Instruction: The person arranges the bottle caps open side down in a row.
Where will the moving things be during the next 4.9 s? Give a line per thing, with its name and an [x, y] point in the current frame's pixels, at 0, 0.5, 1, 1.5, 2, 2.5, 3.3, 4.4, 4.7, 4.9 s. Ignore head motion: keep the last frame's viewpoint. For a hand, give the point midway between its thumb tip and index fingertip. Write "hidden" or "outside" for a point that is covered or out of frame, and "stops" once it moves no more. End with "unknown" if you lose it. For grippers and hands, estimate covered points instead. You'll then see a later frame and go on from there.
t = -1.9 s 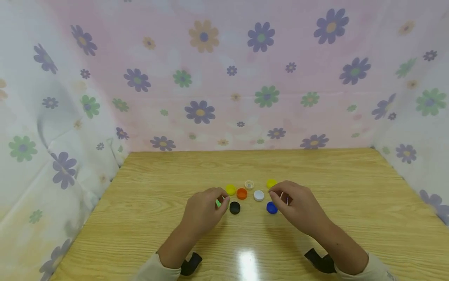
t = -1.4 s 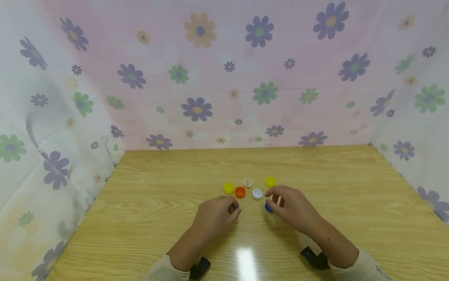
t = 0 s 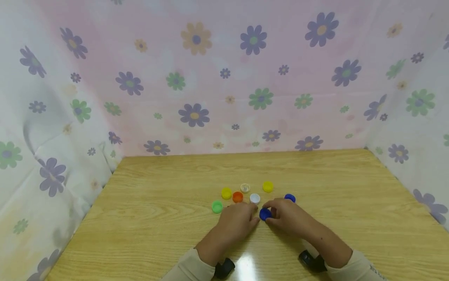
blue bottle cap: [265, 214] [263, 215] [262, 214] [262, 214] [262, 210] [261, 207] [261, 202] stops
left hand: [263, 216] [264, 219] [264, 221] [264, 220] [264, 212] [263, 211] [264, 207] [260, 207] [264, 200] [265, 201]
right hand: [268, 217] [266, 218] [266, 218] [266, 217] [263, 214] [263, 209] [265, 201] stops

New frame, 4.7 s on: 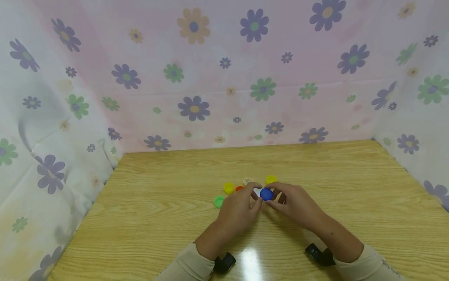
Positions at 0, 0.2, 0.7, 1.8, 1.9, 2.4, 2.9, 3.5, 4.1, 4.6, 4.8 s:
blue bottle cap: [267, 194] [266, 195] [258, 201] [238, 218] [238, 219] [238, 221] stops
left hand: [267, 195] [268, 196] [262, 204] [241, 221] [241, 221] [241, 223] [240, 225] [238, 218] [237, 206] [236, 210] [236, 212]
right hand: [270, 198] [269, 199] [261, 204] [243, 222] [242, 221] [242, 223] [241, 224] [246, 222] [242, 208] [240, 212] [240, 213]

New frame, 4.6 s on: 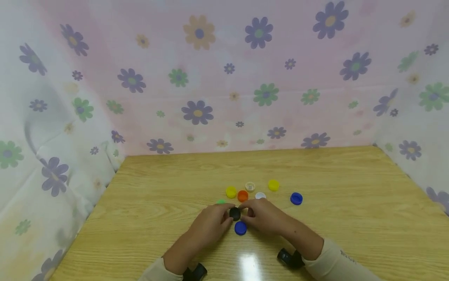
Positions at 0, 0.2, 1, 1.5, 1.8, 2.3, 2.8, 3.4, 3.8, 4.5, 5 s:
black bottle cap: [235, 213] [235, 214] [236, 210] [237, 205] [237, 204] [236, 203] [237, 203] [236, 195] [239, 196] [251, 208] [251, 219]
left hand: [239, 214] [239, 216] [240, 212] [241, 206] [241, 204] [241, 205] [240, 208] [240, 200] [242, 201] [253, 213] [254, 225]
right hand: [243, 216] [243, 217] [243, 215] [243, 208] [243, 207] [241, 202] [241, 205] [241, 197] [243, 199] [254, 212] [256, 223]

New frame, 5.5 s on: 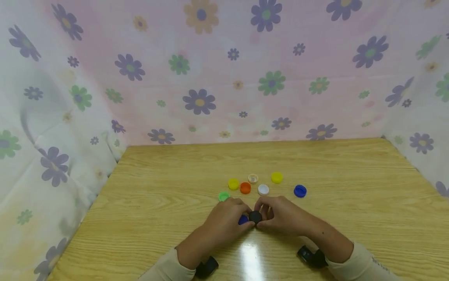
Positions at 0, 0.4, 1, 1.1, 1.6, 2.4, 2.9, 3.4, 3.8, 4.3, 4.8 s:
green bottle cap: [224, 197] [224, 197] [224, 197] [224, 197] [224, 197] [224, 197] [223, 197] [224, 198] [225, 195] [228, 189] [230, 187]
left hand: [257, 220] [257, 222] [256, 223] [256, 224] [253, 214] [227, 198] [228, 200] [229, 200] [230, 196] [233, 192] [234, 189]
right hand: [261, 221] [260, 221] [260, 224] [260, 223] [260, 219] [237, 199] [236, 203] [234, 204] [234, 197] [236, 190] [237, 190]

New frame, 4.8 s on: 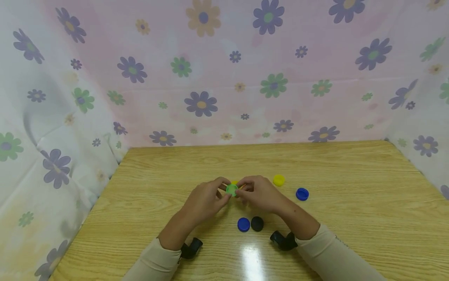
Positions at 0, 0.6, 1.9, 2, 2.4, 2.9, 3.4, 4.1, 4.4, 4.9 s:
green bottle cap: [232, 190] [233, 187] [245, 183] [249, 189] [266, 208] [270, 216] [271, 222] stops
left hand: [236, 191] [235, 190] [247, 186] [253, 191] [270, 209] [273, 220] [274, 225] [274, 228] [274, 227] [268, 211]
right hand: [239, 192] [237, 189] [247, 187] [252, 192] [269, 211] [274, 221] [276, 226] [277, 229] [277, 230] [278, 217]

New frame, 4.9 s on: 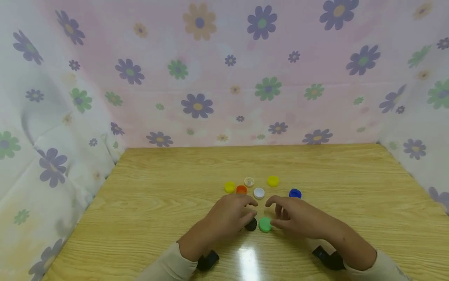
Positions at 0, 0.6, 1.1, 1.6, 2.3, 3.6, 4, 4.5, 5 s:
yellow bottle cap: [230, 187] [230, 187] [229, 187] [229, 187] [228, 183] [250, 182] [265, 193] [278, 204] [281, 212]
left hand: [261, 211] [238, 187] [233, 188] [232, 189] [232, 185] [252, 186] [267, 196] [279, 206] [284, 214]
right hand: [271, 217] [251, 193] [240, 186] [236, 189] [234, 186] [255, 183] [271, 193] [284, 207] [284, 214]

